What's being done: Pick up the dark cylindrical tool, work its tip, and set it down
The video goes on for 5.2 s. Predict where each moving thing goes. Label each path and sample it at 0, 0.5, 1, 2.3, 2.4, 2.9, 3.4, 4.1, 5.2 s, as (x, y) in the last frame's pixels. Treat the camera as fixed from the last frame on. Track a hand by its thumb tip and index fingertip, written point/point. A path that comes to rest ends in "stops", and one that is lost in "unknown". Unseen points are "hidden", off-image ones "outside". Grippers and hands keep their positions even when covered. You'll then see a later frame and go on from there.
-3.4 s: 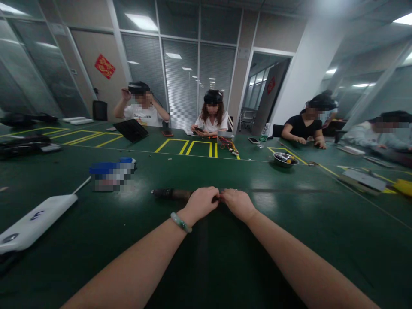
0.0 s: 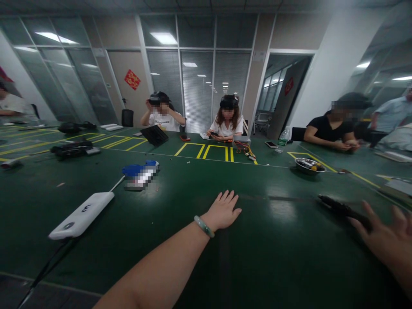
dark cylindrical corded electric screwdriver: (362, 219) hidden hidden (213, 196) (214, 195) (217, 195) (215, 197) stops
left hand: (242, 210)/(240, 196) (242, 210)/(240, 197) (243, 210)/(241, 194) (243, 208)/(241, 199) (242, 208)/(241, 199) (242, 208)/(245, 201) (242, 211)/(243, 206) (244, 210)/(244, 209) (243, 209)/(245, 202)

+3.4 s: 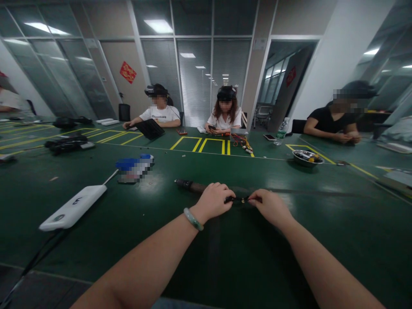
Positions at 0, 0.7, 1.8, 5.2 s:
dark cylindrical corded electric screwdriver: (205, 189) (206, 190) (205, 190) (352, 213)
left hand: (233, 202)/(235, 198) (235, 202)/(236, 200) (234, 201)/(237, 194) (234, 203)/(231, 189)
right hand: (252, 201)/(250, 201) (243, 203)/(244, 204) (240, 199)/(239, 201) (282, 186)/(295, 174)

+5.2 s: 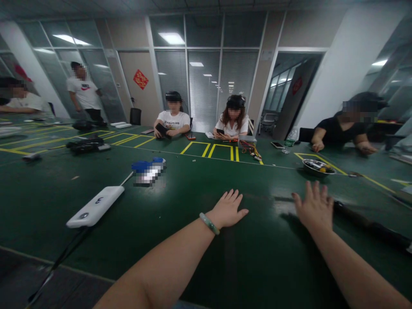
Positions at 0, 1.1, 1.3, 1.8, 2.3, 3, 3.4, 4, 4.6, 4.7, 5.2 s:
dark cylindrical corded electric screwdriver: (373, 227) (333, 210) (294, 200) (215, 195) (215, 196) (219, 195) stops
left hand: (249, 211)/(244, 195) (252, 212)/(247, 191) (254, 212)/(253, 190) (244, 210)/(249, 186) (247, 206)/(246, 198) (248, 207)/(249, 203) (248, 207)/(249, 204) (249, 207)/(250, 205) (248, 207)/(249, 203) (248, 208)/(248, 204) (248, 207)/(248, 199)
right hand: (297, 195)/(309, 184) (347, 223)/(358, 223) (311, 214)/(317, 209) (236, 203)/(237, 187) (271, 212)/(272, 214) (261, 206)/(259, 206) (256, 209)/(256, 210) (256, 209)/(256, 211) (256, 207)/(256, 210) (256, 207)/(256, 210) (255, 207)/(254, 207)

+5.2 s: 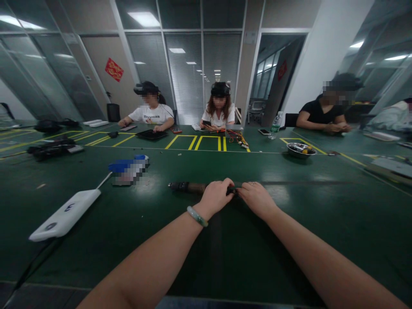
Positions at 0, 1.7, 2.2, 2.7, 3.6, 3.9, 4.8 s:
dark cylindrical corded electric screwdriver: (201, 188) hidden (354, 196) (354, 196) (328, 188) (258, 178) (199, 179)
left hand: (233, 194)/(233, 187) (233, 198)/(227, 183) (231, 199)/(233, 188) (230, 202)/(230, 187) (235, 198)/(231, 180) (235, 198)/(233, 177) (225, 189)/(225, 177)

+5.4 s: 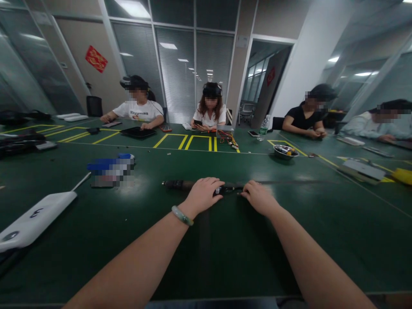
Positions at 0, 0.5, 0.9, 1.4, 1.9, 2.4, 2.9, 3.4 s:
dark cylindrical corded electric screwdriver: (193, 185) (199, 188) stops
left hand: (222, 195)/(224, 182) (221, 198)/(227, 192) stops
right hand: (242, 191)/(244, 193) (242, 199)/(242, 200) (242, 201)/(243, 201) (240, 199)/(242, 200) (235, 196)/(236, 198) stops

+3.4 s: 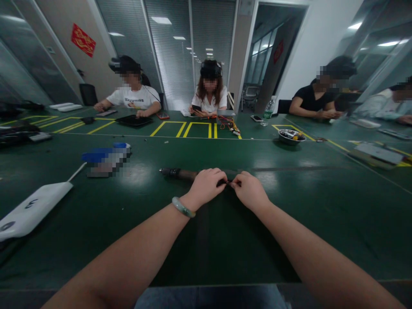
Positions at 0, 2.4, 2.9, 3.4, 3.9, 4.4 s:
dark cylindrical corded electric screwdriver: (194, 176) hidden (314, 179) stops

